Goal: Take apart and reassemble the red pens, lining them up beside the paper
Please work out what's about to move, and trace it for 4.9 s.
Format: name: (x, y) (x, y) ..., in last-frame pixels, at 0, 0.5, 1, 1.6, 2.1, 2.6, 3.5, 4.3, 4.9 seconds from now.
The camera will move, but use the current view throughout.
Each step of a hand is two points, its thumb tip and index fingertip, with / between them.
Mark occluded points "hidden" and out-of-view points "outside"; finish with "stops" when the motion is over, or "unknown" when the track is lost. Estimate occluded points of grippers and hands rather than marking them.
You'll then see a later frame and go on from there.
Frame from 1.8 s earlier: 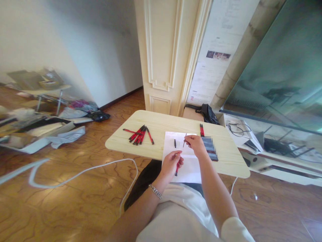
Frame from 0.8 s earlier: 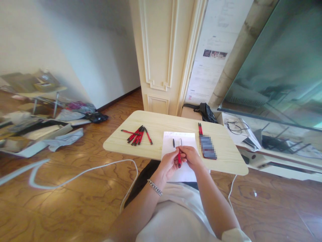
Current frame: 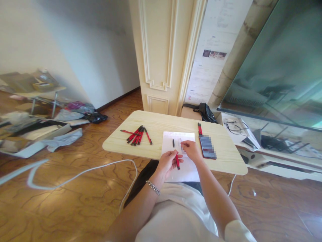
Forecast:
red pen (barrel): (178, 162) (174, 157) (173, 159) (173, 159) (174, 159) (173, 159) (177, 158) (188, 145) (189, 145)
left hand: (178, 151)/(178, 154) (173, 147)/(174, 150) (173, 148)/(173, 150) (173, 147)/(172, 150) (173, 147)/(173, 150) (172, 148)/(172, 150) (177, 146)/(176, 149) (181, 144)/(180, 143) (178, 151)/(177, 150)
right hand: (182, 145)/(181, 144) (185, 154)/(182, 153) (179, 177)/(173, 176) (168, 179)/(166, 180) (166, 178)/(165, 179) (169, 180)/(165, 179) (185, 145)/(183, 143) (188, 146)/(188, 144) (190, 144)/(189, 144)

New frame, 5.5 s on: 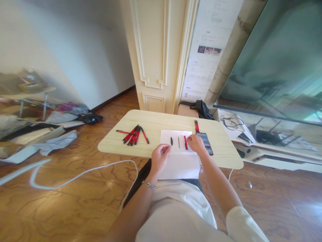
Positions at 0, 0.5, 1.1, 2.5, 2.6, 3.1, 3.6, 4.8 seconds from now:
red pen (barrel): (186, 143) (187, 143) (179, 143) (172, 143) (172, 143) (174, 144) (175, 146) (173, 145)
left hand: (172, 149)/(171, 146) (175, 148)/(174, 147) (178, 144)/(179, 143) (174, 144)/(176, 144) (175, 144)/(176, 144) (176, 146)/(177, 144) (178, 147)/(179, 146) (175, 146)/(176, 144)
right hand: (188, 139)/(188, 141) (185, 138)/(188, 138) (179, 139)/(178, 139) (184, 136)/(182, 136) (183, 135)/(182, 136) (181, 136)/(178, 135) (180, 141)/(177, 140) (179, 132)/(179, 134)

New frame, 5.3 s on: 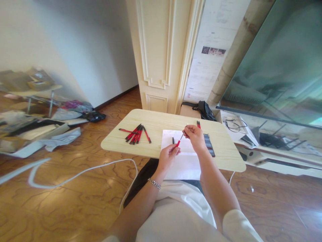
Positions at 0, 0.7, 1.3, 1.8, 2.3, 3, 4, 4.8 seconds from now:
thin pen refill: (182, 136) (180, 137) (175, 134) (174, 135) (178, 135) (179, 136) (175, 135) (180, 136)
black pen grip tip: (173, 140) (173, 140) (173, 140) (173, 140) (173, 140) (173, 140) (174, 138) (185, 126)
right hand: (185, 128)/(185, 129) (181, 135)/(180, 136) (177, 138)/(177, 139) (178, 141)/(178, 140) (183, 128)/(181, 127) (183, 128)/(181, 128) (173, 140)/(176, 142) (186, 124)/(185, 125)

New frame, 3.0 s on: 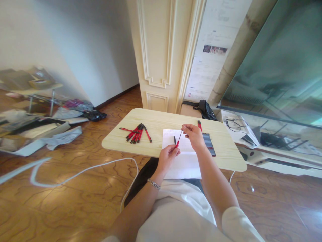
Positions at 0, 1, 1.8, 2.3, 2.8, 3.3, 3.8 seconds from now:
black pen grip tip: (175, 140) (175, 138) (185, 126) (186, 126) (180, 136) (181, 137) (183, 138)
right hand: (184, 127)/(182, 127) (174, 139)/(176, 141) (186, 123)/(186, 125) (187, 124)/(186, 125) (181, 135)/(180, 135) (182, 137)/(180, 137) (180, 138)/(182, 143)

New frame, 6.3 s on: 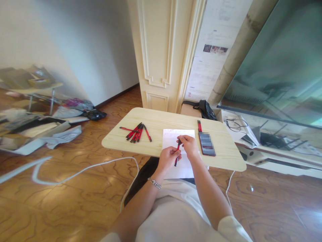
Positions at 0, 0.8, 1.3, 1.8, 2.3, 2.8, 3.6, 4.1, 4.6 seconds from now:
red pen (barrel): (178, 151) (194, 133) (197, 136) (193, 135) (184, 132) (186, 132) (183, 133) (194, 131) (198, 133)
black pen grip tip: (180, 141) (182, 134) (187, 144) (184, 142) (173, 135) (176, 134) (175, 135) (186, 138) (188, 141)
left hand: (181, 151)/(180, 153) (182, 145)/(182, 145) (173, 147)/(174, 145) stops
right hand: (180, 135)/(178, 138) (201, 131)/(196, 130) (205, 127)/(199, 134) (199, 123)/(190, 128) (188, 126)/(178, 132) (177, 132)/(177, 133) (176, 135)/(175, 137) (191, 126)/(190, 126) (206, 124)/(196, 129)

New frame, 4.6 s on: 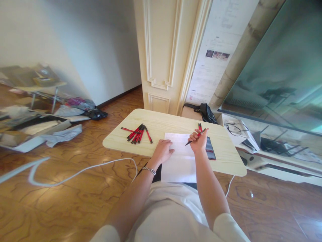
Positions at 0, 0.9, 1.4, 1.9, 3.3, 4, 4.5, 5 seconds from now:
red pen (barrel): (199, 136) (185, 143) (201, 134) (204, 130) stops
black pen grip tip: (189, 143) (177, 135) (195, 123) (203, 125) stops
red pen with black grip: (128, 130) (128, 130) (128, 130) (128, 130) (128, 133) (133, 126) (175, 147) (178, 148)
left hand: (174, 150)/(174, 145) (183, 138)/(185, 140) (190, 143)/(190, 141) (182, 147)/(183, 144) (133, 131)/(135, 130) (133, 131)/(134, 131) (178, 149)/(176, 144) (181, 151)/(179, 150)
right hand: (207, 128)/(197, 132) (191, 149)/(188, 145) (200, 134)/(199, 134) (204, 130)/(207, 131) (200, 128)/(200, 130) (194, 142)/(193, 142) (182, 152)/(182, 148) (185, 151)/(182, 148)

